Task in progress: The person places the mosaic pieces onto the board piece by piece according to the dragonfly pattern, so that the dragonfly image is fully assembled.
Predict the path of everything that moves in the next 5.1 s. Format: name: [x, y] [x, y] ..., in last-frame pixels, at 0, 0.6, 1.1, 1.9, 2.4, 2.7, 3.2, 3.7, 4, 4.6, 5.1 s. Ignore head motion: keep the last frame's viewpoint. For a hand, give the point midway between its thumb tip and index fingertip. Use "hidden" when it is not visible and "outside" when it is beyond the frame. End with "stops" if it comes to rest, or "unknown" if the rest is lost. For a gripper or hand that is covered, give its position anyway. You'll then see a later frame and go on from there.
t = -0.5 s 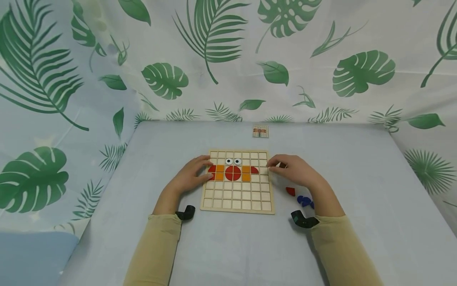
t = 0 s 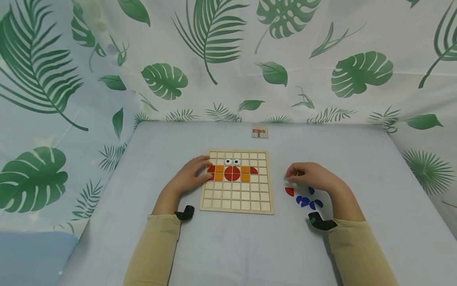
red quarter-circle mosaic piece: [290, 191] [289, 189] [286, 181] [287, 180] [289, 180] [288, 177] [288, 177] [284, 175] [275, 173] [257, 177] [254, 178]
right hand: [294, 179] [297, 183] [293, 181] [294, 180] [295, 176] [294, 176] [295, 177] [290, 176] [281, 174] [262, 177] [260, 178]

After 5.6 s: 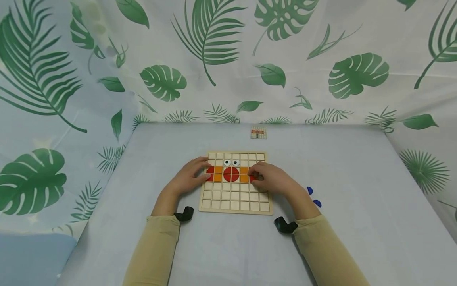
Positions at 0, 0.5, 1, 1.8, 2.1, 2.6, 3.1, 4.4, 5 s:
blue semicircle mosaic piece: [310, 191] [310, 191] [310, 191] [310, 191] [310, 191] [310, 190] [309, 188] [279, 177] [250, 180]
right hand: [258, 178] [258, 178] [272, 170] [308, 175] [314, 183] [314, 189] [314, 189] [286, 178] [256, 181]

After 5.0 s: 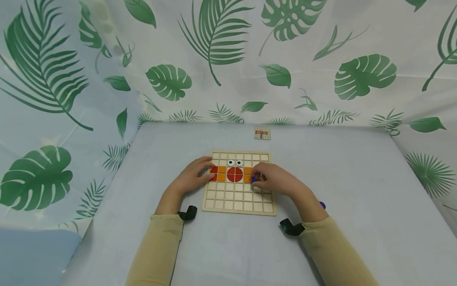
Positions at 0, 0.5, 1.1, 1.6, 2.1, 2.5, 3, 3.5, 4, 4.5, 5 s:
blue semicircle mosaic piece: [254, 180] [240, 183] [237, 186] stops
blue semicircle mosaic piece: [323, 205] [323, 205] [323, 205] [323, 205] [323, 205] [323, 205] [323, 205] [321, 204] [318, 199] [316, 192] [314, 191]
right hand: [260, 182] [246, 184] [244, 186] [247, 186] [247, 186] [259, 178] [310, 181] [324, 199] [325, 198] [325, 189] [321, 190]

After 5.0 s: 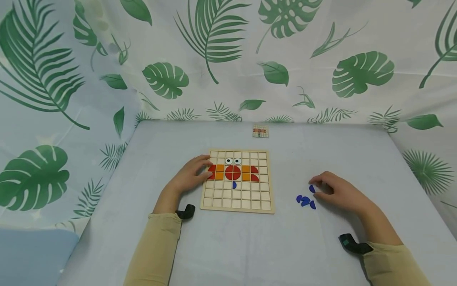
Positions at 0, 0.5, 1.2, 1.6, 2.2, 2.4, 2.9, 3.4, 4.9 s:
blue semicircle mosaic piece: [312, 189] [312, 187] [298, 182] [269, 175] [237, 179] [232, 181] stops
right hand: [319, 188] [320, 188] [305, 182] [277, 176] [246, 179] [240, 183] [237, 187] stops

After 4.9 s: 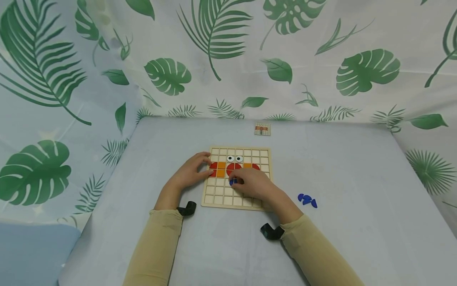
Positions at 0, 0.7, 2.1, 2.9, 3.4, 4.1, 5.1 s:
blue semicircle mosaic piece: [314, 203] [314, 203] [314, 203] [314, 203] [313, 199] [313, 197] [258, 185]
right hand: [238, 183] [243, 178] [316, 192] [319, 201] [319, 199] [320, 198] [267, 187]

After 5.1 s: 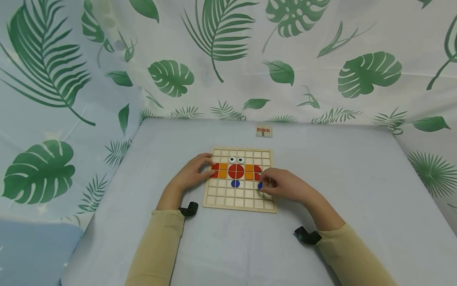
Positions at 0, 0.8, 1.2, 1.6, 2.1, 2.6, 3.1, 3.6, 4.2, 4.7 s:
blue semicircle mosaic piece: [260, 186] [235, 188] [232, 192] stops
right hand: [269, 188] [242, 190] [239, 194] [240, 194] [239, 193] [256, 184] [314, 181] [321, 192] [316, 196] [315, 196]

